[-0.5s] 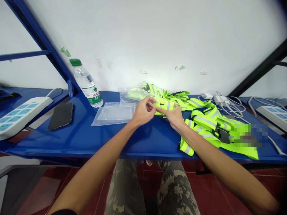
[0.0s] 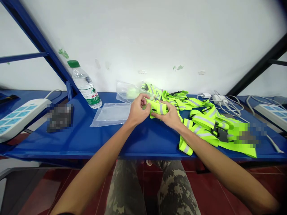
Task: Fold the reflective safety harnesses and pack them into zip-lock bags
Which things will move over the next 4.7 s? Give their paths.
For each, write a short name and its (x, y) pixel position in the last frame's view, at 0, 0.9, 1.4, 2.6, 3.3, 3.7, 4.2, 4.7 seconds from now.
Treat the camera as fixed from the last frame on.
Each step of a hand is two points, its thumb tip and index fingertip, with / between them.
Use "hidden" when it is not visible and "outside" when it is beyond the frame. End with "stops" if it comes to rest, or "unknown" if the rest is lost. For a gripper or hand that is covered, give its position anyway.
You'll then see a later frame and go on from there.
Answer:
folded neon reflective harness: (157, 108) (151, 114) (157, 108) (158, 109) (152, 113) (157, 109) (158, 106) (157, 109)
clear zip-lock bag: (130, 93) (133, 95) (130, 92) (128, 97) (133, 95) (131, 91) (125, 99) (125, 101)
left hand: (149, 105)/(150, 100) (145, 96)/(140, 103) (145, 97)/(145, 99) (147, 99)/(147, 99) (147, 97)/(142, 102) (145, 98)/(145, 101) (142, 97)/(143, 99) (147, 100)/(144, 101)
right hand: (151, 114)/(156, 104) (151, 121)/(149, 110) (150, 115)/(156, 103) (152, 115)/(160, 108) (149, 121)/(153, 111) (152, 115)/(160, 108) (155, 111)/(163, 105) (154, 115)/(161, 107)

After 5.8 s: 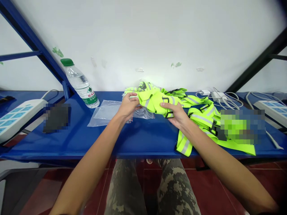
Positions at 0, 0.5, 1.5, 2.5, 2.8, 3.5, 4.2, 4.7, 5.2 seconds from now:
folded neon reflective harness: (158, 102) (161, 105) (163, 106) (165, 101) (164, 102) (160, 101) (154, 102) (156, 104) (152, 104)
clear zip-lock bag: (138, 110) (137, 107) (137, 93) (144, 95) (145, 95) (149, 98) (153, 101) (155, 104) (152, 105)
left hand: (145, 101)/(137, 95) (144, 100)/(141, 98) (154, 101)/(153, 100) (157, 110)/(156, 114) (161, 112)/(159, 114) (161, 113)/(160, 117) (163, 114)/(163, 118) (161, 100)/(163, 96) (165, 106)/(162, 97)
right hand: (159, 105)/(160, 99) (158, 109)/(166, 104) (157, 110)/(164, 105) (163, 101)/(168, 99) (163, 101)/(167, 100) (161, 102)/(165, 101) (162, 109)/(163, 112) (159, 113)/(162, 115) (162, 103)/(164, 107)

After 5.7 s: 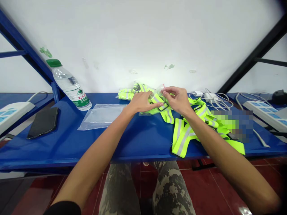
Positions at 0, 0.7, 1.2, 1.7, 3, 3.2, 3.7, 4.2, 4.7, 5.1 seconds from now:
folded neon reflective harness: (152, 104) (146, 115) (146, 115) (146, 115) (146, 113) (145, 113) (147, 113) (150, 118) (155, 113) (155, 113)
clear zip-lock bag: (152, 103) (146, 114) (146, 113) (146, 114) (146, 112) (145, 111) (147, 112) (150, 116) (155, 112) (155, 112)
left hand: (162, 104)/(152, 97) (157, 97)/(155, 99) (157, 97)/(156, 98) (158, 101)/(157, 96) (152, 96)/(149, 88) (151, 96)/(147, 86) (153, 94)/(150, 87) (158, 94)/(153, 107) (156, 102)/(153, 110) (154, 101)/(152, 110)
right hand: (164, 93)/(161, 92) (157, 102)/(158, 100) (156, 103)/(161, 97) (157, 104)/(160, 98) (158, 104)/(160, 108) (158, 105)/(161, 109) (158, 104)/(162, 111) (154, 106)/(162, 112) (156, 102)/(158, 108) (158, 102)/(160, 107)

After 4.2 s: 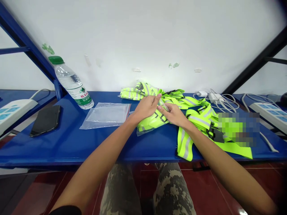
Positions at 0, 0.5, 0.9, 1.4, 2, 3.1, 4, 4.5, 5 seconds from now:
folded neon reflective harness: (153, 118) (158, 114) (158, 114) (160, 105) (159, 108) (151, 86) (143, 87) (146, 85) (146, 85)
clear zip-lock bag: (153, 117) (158, 113) (158, 112) (161, 105) (159, 107) (151, 86) (143, 87) (146, 85) (146, 85)
left hand: (162, 94)/(156, 107) (159, 102)/(156, 110) (157, 101)/(155, 110) (152, 93)/(149, 99) (150, 96)/(151, 105) (143, 96)/(141, 95) (143, 98)/(140, 95) (148, 99)/(146, 96) (199, 132)/(192, 104)
right hand: (157, 106)/(165, 112) (160, 102)/(161, 108) (162, 102)/(163, 108) (166, 97)/(167, 100) (157, 103)/(162, 104) (149, 92)/(156, 80) (144, 98)/(146, 83) (153, 101)/(155, 83) (195, 100)/(189, 99)

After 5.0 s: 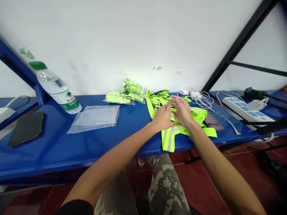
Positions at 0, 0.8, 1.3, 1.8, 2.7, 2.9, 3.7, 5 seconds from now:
neon reflective harness with black buckle: (180, 121) (142, 112) (146, 107) (152, 93) (140, 109) (139, 111) (153, 106) (151, 95)
left hand: (181, 125)/(174, 101) (120, 79)/(111, 73) (137, 96)/(131, 86) (127, 78)/(125, 83) (124, 73)/(119, 67) (123, 71)/(116, 66) (136, 84)/(138, 85) (127, 79)/(134, 79)
right hand: (175, 98)/(171, 98) (147, 114)/(148, 103) (154, 85)/(154, 88) (175, 54)/(170, 50) (131, 121)/(133, 105) (134, 112)/(136, 110) (162, 78)/(164, 82) unknown

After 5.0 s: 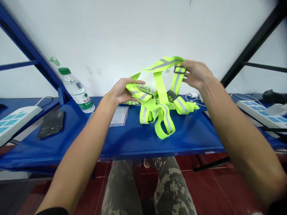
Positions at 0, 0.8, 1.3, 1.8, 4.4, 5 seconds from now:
neon reflective harness with black buckle: (160, 97) (156, 116) (163, 107) (168, 105) (152, 101) (149, 104)
left hand: (138, 82)/(144, 82) (131, 67)/(141, 67) unknown

